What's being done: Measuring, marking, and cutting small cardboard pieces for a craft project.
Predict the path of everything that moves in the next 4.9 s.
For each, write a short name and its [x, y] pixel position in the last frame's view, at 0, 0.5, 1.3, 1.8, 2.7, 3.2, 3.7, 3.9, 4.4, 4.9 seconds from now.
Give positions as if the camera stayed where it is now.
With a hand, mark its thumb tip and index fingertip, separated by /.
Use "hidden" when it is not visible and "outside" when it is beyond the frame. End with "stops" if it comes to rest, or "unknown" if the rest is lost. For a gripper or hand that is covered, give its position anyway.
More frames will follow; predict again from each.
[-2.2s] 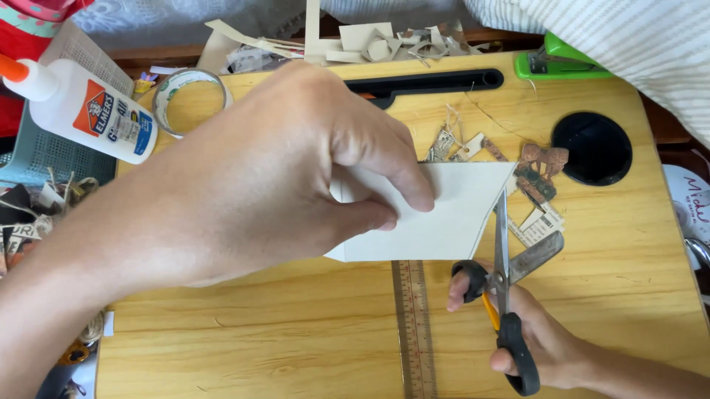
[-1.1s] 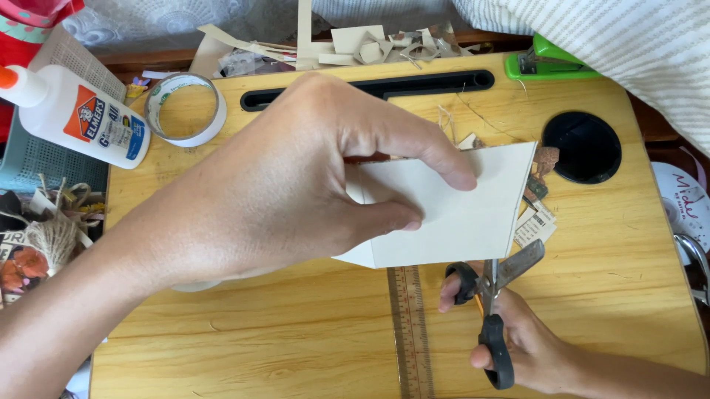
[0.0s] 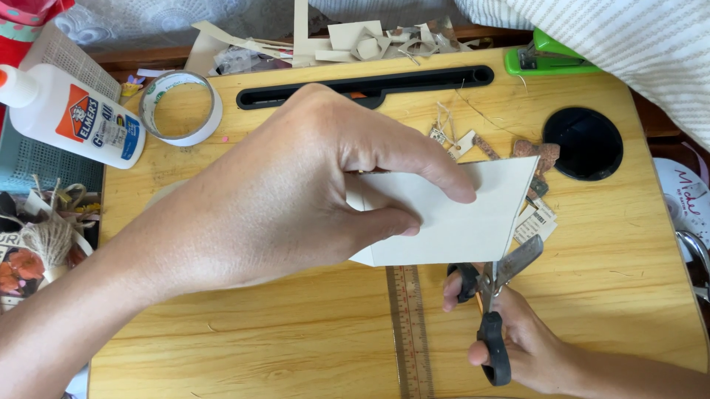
black-handled scissors: [488, 288] [489, 287] [490, 282] [491, 280] [496, 281] [498, 280] [505, 288] [505, 286] [500, 282] [520, 199]
creased cream cardboard piece: [442, 215] [443, 216] [446, 214] [447, 212] [456, 226] [455, 225] [464, 241] [464, 238] [454, 231] [349, 284]
left hand: [413, 226]/[468, 200] [415, 227]/[470, 202] [416, 221]/[471, 199] [413, 217]/[475, 198] [426, 227]/[488, 214] [427, 229]/[485, 209] [437, 245]/[493, 225] [433, 243]/[491, 221] [432, 234]/[487, 212] [362, 290]/[400, 285]
right hand: [477, 351]/[450, 295] [476, 349]/[451, 299] [465, 335]/[456, 305] [460, 324]/[460, 305] [464, 324]/[461, 297] [462, 316]/[468, 306] [465, 320]/[468, 300] [468, 318]/[470, 303] [466, 305]/[474, 300] [533, 254]/[470, 247]

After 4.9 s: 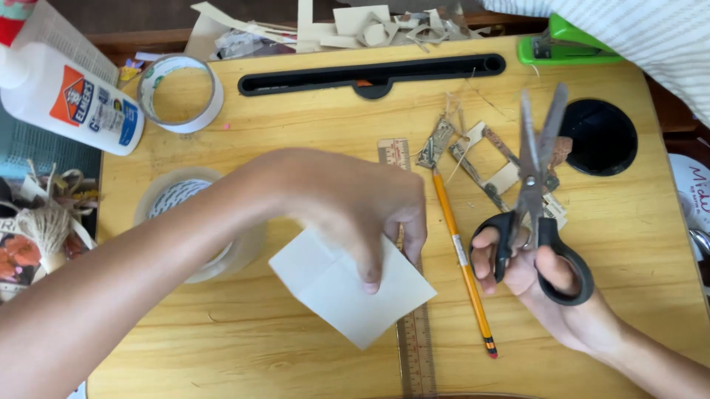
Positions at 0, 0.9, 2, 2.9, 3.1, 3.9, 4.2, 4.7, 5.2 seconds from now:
black-handled scissors: [531, 194] [615, 215] [602, 250] [586, 256] [543, 237] [485, 270] stops
creased cream cardboard piece: [352, 279] [465, 209] [448, 221] [434, 214] [418, 129] [400, 117] [409, 132] [403, 134] [405, 140]
left hand: [366, 286]/[404, 281] [426, 184]/[415, 133] [413, 270]/[416, 264] [444, 253]/[439, 198] [437, 172]/[316, 27] [440, 203]/[388, 98] [450, 212]/[398, 121] [447, 217]/[387, 127] [445, 221]/[391, 147]
right hand: [544, 251]/[477, 243] [511, 259]/[529, 249] [500, 276]/[516, 274] [499, 299]/[501, 258] [524, 312]/[478, 239] [464, 337]/[439, 289] [472, 341]/[441, 292] [458, 332]/[445, 295] [457, 326]/[447, 294]

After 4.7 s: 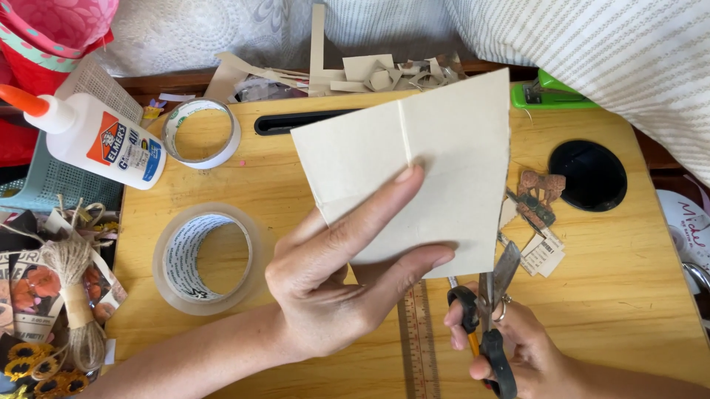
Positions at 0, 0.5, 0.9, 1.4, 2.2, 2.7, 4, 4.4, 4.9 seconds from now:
creased cream cardboard piece: [414, 183] [415, 188] [404, 180] [406, 183] [407, 185] [406, 182] [402, 185] [407, 187] [434, 216]
left hand: [454, 255]/[402, 179] [452, 259]/[405, 196] [448, 250]/[390, 186] [450, 254]/[395, 189] [447, 252]/[399, 197] [447, 252]/[398, 193] [456, 263]/[389, 182] [458, 263]/[395, 186] [460, 276]/[426, 225]
right hand: [464, 363]/[451, 325] [463, 357]/[453, 324] [482, 314]/[458, 320] [467, 341]/[453, 323] [466, 354]/[457, 322] [469, 346]/[459, 322] [492, 319]/[457, 324] [489, 321]/[457, 326] [473, 362]/[462, 318]

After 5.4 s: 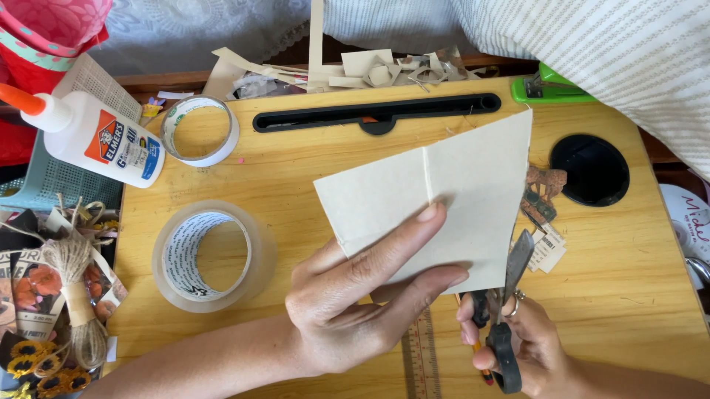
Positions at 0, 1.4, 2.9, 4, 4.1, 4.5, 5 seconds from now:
black-handled scissors: [499, 300] [502, 308] [519, 305] [500, 297] [499, 293] [514, 284] [488, 281]
creased cream cardboard piece: [433, 211] [443, 232] [466, 259] [428, 198] [436, 200] [435, 188] [422, 197]
left hand: [460, 270]/[420, 216] [444, 249]/[418, 205] [460, 271]/[442, 237] [430, 223]/[402, 119] [438, 231]/[344, 51] [419, 220]/[410, 150] [413, 213]/[424, 131]
right hand: [474, 355]/[462, 317] [477, 354]/[463, 316] [486, 351]/[478, 322] [492, 364]/[458, 320] [501, 364]/[458, 322] [528, 360]/[475, 315] [485, 340]/[458, 310]

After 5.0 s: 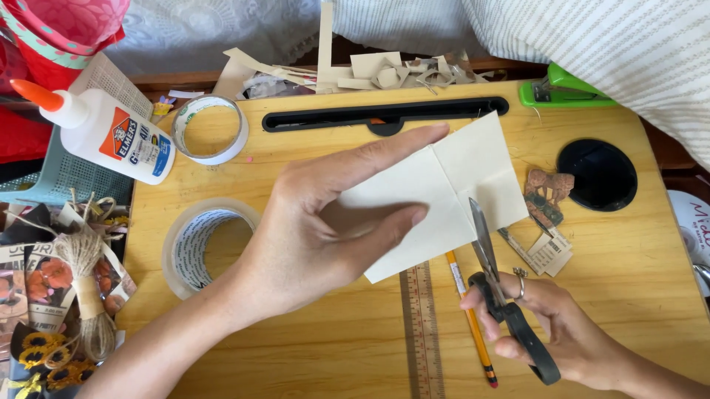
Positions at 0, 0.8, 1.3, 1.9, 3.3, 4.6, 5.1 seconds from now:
black-handled scissors: [495, 283] [491, 286] [493, 294] [492, 294] [493, 292] [509, 301] [509, 301]
creased cream cardboard piece: [433, 197] [448, 184] [460, 198] [469, 209] [464, 206] [468, 251] [461, 254]
left hand: [424, 212]/[437, 132] [439, 216]/[434, 162] [445, 228]/[443, 185] [457, 247]/[452, 200] [457, 244]/[451, 195] [477, 280]/[483, 234] [480, 281]/[485, 236]
right hand: [491, 341]/[463, 311] [483, 343]/[456, 305] [493, 359]/[454, 313] [481, 354]/[460, 320] [471, 339]/[468, 323] [491, 353]/[471, 323] [487, 352]/[473, 321]

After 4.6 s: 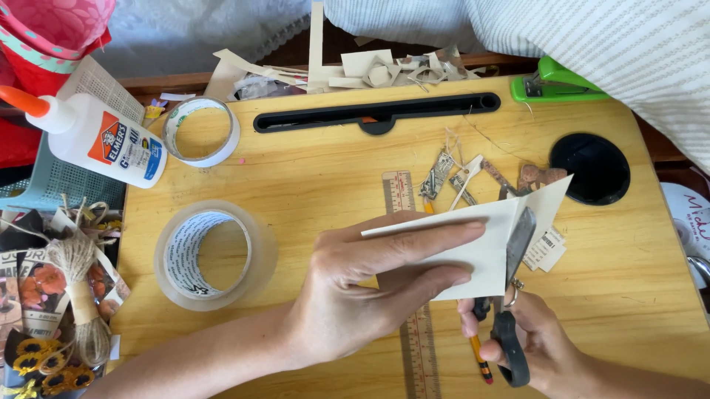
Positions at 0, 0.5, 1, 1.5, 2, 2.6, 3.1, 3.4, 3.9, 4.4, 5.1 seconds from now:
black-handled scissors: [503, 297] [503, 297] [518, 298] [515, 291] [511, 289] [512, 280] [504, 270] [554, 233] [578, 203] [597, 200] [564, 226]
creased cream cardboard piece: [457, 247] [450, 251] [460, 266] [459, 263] [454, 260] [455, 262] [445, 252] [378, 186] [356, 216] stops
narrow cream cardboard strip: hidden hidden hidden hidden hidden hidden [452, 226] [452, 226] [452, 226] [469, 226] [462, 292]
left hand: [467, 276]/[471, 230] [469, 278]/[473, 232] [470, 295]/[475, 234] [473, 286]/[480, 246] [471, 285]/[477, 241] [474, 287]/[484, 243] [465, 272]/[472, 224] [372, 200]/[400, 111] [400, 253]/[442, 231] [467, 223]/[446, 248] [479, 273]/[480, 303]
right hand: [485, 349]/[466, 319] [482, 348]/[467, 318] [501, 358]/[478, 332] [493, 347]/[474, 322] [479, 339]/[469, 313] [485, 332]/[479, 318] [474, 317]/[472, 306] [527, 298]/[495, 264] [544, 265]/[512, 241] [545, 264]/[519, 233] [504, 278]/[503, 275]

